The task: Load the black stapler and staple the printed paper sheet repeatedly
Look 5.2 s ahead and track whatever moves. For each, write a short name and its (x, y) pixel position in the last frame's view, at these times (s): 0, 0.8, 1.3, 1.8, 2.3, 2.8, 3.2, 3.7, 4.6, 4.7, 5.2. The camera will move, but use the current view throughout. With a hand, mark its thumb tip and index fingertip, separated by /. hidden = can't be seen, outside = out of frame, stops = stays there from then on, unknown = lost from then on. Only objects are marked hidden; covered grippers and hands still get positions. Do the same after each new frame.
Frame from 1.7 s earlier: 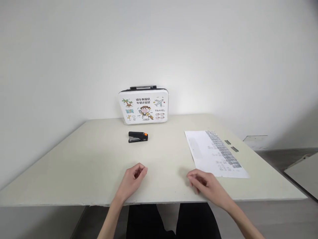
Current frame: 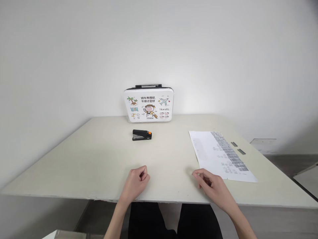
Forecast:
printed paper sheet: (220, 155) (220, 155) (219, 155) (184, 166) (150, 173) (139, 173) stops
left hand: (145, 178)/(139, 179) (145, 178)/(140, 180) (145, 179)/(140, 180) (147, 174)/(141, 178) (141, 172)/(142, 159) (121, 159)/(120, 148) (117, 159)/(121, 152) stops
right hand: (195, 174)/(193, 179) (202, 175)/(200, 178) (218, 162)/(216, 152) (185, 177)/(185, 162) (163, 179)/(164, 161) (202, 166)/(199, 164) stops

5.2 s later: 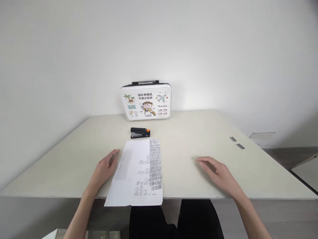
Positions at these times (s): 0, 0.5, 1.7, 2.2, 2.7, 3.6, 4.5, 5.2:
black stapler with orange button: (140, 133) (140, 133) (197, 160) stops
silver strip of staples: hidden hidden (134, 132) (133, 131) (132, 131) hidden (164, 154) (179, 160)
left hand: (117, 159)/(120, 151) (119, 153)/(121, 148) (196, 164)/(192, 158) (142, 127)/(140, 125) (133, 131)/(133, 129) (186, 164)/(181, 163) (162, 155)/(166, 154) (172, 162)/(178, 160)
right hand: (201, 163)/(197, 162) (202, 163)/(196, 162) (201, 163)/(199, 155) (210, 155)/(201, 154) (209, 155)/(202, 154) (200, 161)/(198, 156) stops

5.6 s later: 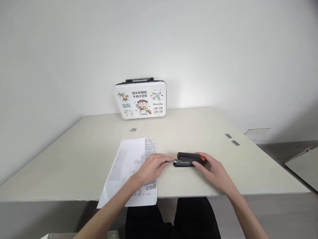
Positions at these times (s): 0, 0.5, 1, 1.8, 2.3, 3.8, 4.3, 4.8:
black stapler with orange button: (190, 159) (190, 159) (191, 159) (190, 164) (192, 167) (184, 164) stops
printed paper sheet: (133, 171) (133, 171) (133, 171) (135, 170) (153, 164) (164, 157) stops
left hand: (169, 163)/(176, 161) (165, 162)/(167, 162) (180, 159)/(174, 156) (143, 197)/(151, 178) (156, 186)/(177, 175) (195, 203)/(194, 178) (195, 202)/(194, 178) (190, 203)/(189, 177)
right hand: (194, 161)/(193, 156) (194, 160)/(193, 156) (195, 161)/(193, 160) (195, 165)/(192, 162) (196, 168)/(191, 163) (174, 153)/(172, 158) stops

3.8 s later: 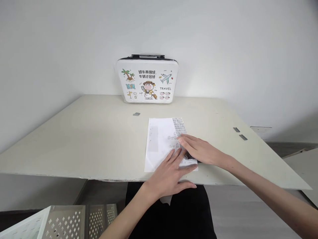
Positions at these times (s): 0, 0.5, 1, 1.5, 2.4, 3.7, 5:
black stapler with orange button: (190, 152) (190, 152) (191, 153) (191, 153) (190, 153) (218, 152) (190, 135)
printed paper sheet: (169, 143) (169, 143) (169, 144) (169, 144) hidden (168, 144) (214, 135)
right hand: (181, 140)/(176, 145) (179, 141)/(177, 146) (182, 139)/(178, 144) (181, 138)/(178, 140) (181, 138)/(179, 142) (218, 154)/(219, 150) (191, 137)/(190, 134)

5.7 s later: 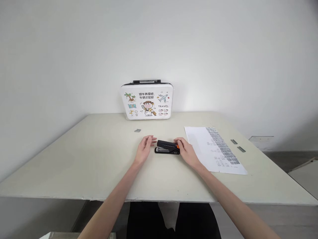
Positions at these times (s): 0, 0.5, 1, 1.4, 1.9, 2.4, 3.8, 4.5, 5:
black stapler with orange button: (167, 147) (167, 147) (166, 145) (165, 146) (170, 142) (171, 143) (139, 133) stops
left hand: (151, 136)/(154, 138) (150, 135)/(154, 138) (145, 134)/(153, 139) (147, 137)/(155, 140) (149, 139)/(151, 136) (159, 151)/(161, 141) (143, 137)/(152, 138) (150, 134)/(155, 139) (167, 155)/(166, 161)
right hand: (178, 141)/(174, 142) (175, 142)/(172, 144) (175, 149)/(168, 146) (170, 150)/(164, 153) (177, 146)/(171, 143) (174, 146)/(173, 143) (150, 148)/(149, 148) unknown

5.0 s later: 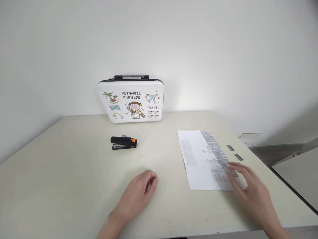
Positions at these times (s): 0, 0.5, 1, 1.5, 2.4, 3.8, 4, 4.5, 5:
printed paper sheet: (207, 159) (207, 159) (207, 159) (207, 159) (207, 159) (156, 198) (140, 201) (121, 204) (121, 204)
left hand: (157, 178)/(155, 186) (148, 192)/(144, 201) (147, 193)/(144, 202) (147, 193)/(144, 202) (146, 193)/(143, 202) (155, 192)/(155, 174) (138, 192)/(140, 171) (100, 173)/(100, 163) (99, 176)/(99, 164)
right hand: (228, 175)/(227, 170) (193, 195)/(190, 199) (193, 194)/(190, 198) (193, 195)/(190, 198) (193, 194)/(190, 197) (168, 210)/(169, 181) (189, 197)/(188, 173) (210, 182)/(209, 169) (211, 183)/(208, 171)

